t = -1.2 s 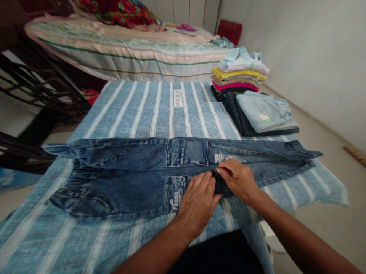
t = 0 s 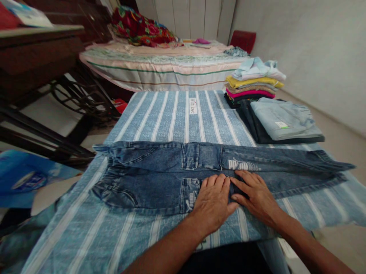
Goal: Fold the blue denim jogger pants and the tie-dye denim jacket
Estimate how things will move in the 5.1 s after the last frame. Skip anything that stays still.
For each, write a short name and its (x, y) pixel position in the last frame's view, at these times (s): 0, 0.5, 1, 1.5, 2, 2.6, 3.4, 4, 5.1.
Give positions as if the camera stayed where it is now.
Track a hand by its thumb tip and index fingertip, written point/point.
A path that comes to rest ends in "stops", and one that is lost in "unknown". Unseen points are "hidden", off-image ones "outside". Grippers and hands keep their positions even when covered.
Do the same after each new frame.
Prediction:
left hand: (239, 203)/(230, 182) (237, 203)/(231, 182) (233, 199)/(230, 181) (211, 193)/(216, 183) (225, 193)/(230, 183) (206, 167)/(211, 162) (215, 155)/(221, 157) (218, 155)/(219, 159) (222, 156)/(222, 155)
right hand: (234, 194)/(230, 179) (233, 194)/(229, 180) (232, 194)/(230, 179) (233, 196)/(230, 178) (233, 197)/(231, 178) (246, 174)/(242, 171) (217, 163)/(221, 166) (220, 163)/(219, 167) (219, 159)/(223, 162)

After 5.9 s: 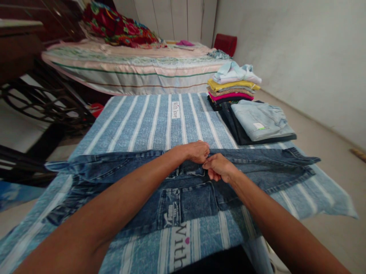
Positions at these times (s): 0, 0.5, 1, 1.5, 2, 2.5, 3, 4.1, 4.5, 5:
left hand: (205, 161)/(203, 161) (201, 162)/(204, 161) (198, 176)/(201, 173) (199, 171)/(200, 172) (199, 171)/(199, 172) (194, 172)/(199, 173) (190, 172)/(192, 176) (194, 171)/(194, 172) (197, 171)/(195, 173) (193, 173)/(193, 175)

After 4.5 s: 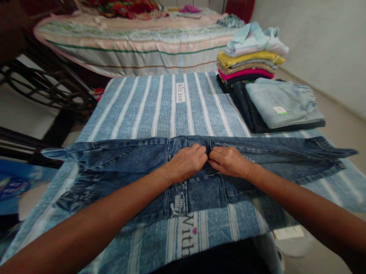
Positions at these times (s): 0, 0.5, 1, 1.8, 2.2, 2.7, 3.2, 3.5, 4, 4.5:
left hand: (203, 160)/(201, 162) (200, 162)/(199, 164) (196, 163)/(201, 162) (193, 163)/(199, 161) (191, 166)/(201, 162) (207, 160)/(203, 157) (210, 161)/(208, 154) (211, 161)/(208, 153) (211, 162)/(207, 150) (211, 161)/(208, 145)
right hand: (210, 160)/(212, 162) (215, 160)/(214, 162) (212, 164)/(215, 165) (213, 163)/(215, 164) (214, 166)/(216, 167) (215, 165)/(215, 167) (220, 170)/(212, 165) (219, 158)/(213, 158) (213, 153)/(211, 153) (212, 150)/(209, 149)

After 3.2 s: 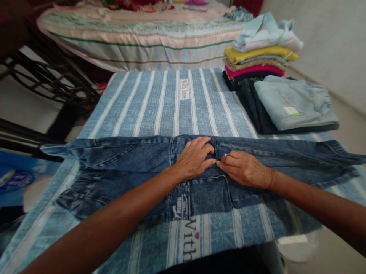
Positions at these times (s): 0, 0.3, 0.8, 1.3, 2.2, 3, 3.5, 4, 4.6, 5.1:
left hand: (214, 162)/(212, 155) (215, 162)/(213, 153) (215, 163)/(212, 151) (215, 162)/(212, 145) (215, 162)/(212, 139) (214, 162)/(212, 141) (215, 162)/(214, 149) (215, 163)/(213, 151) (213, 162)/(215, 152) (215, 163)/(217, 153)
right hand: (225, 172)/(216, 167) (224, 159)/(217, 159) (218, 153)/(215, 153) (217, 151)/(213, 150) (216, 144)/(214, 143) (214, 143)/(207, 141) (213, 142)/(211, 143) (215, 141)/(212, 144) (213, 139)/(213, 141) (216, 141)/(216, 143)

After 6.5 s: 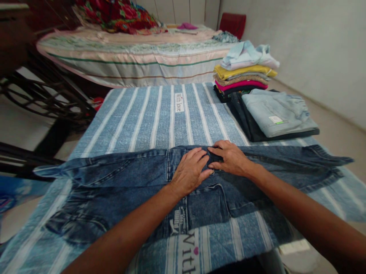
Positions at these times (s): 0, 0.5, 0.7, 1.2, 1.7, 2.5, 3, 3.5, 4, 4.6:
left hand: (210, 172)/(209, 159) (210, 172)/(210, 161) (210, 172)/(210, 161) (209, 172)/(210, 159) (206, 154)/(208, 151) (206, 151)/(207, 151) (212, 151)/(209, 152) (212, 150)/(210, 151) (212, 150)/(210, 150) (214, 150)/(216, 142)

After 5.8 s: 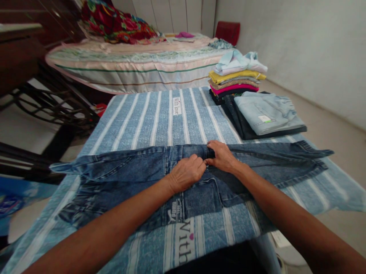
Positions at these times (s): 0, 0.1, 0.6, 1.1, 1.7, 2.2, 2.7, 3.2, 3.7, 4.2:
right hand: (203, 162)/(206, 150) (203, 162)/(206, 151) (205, 160)/(204, 142) (206, 166)/(207, 167) (207, 167)/(209, 169) (208, 168)/(208, 170) (209, 169)/(206, 171) (205, 166)/(204, 168) (206, 170)/(206, 171) (206, 172)/(209, 172)

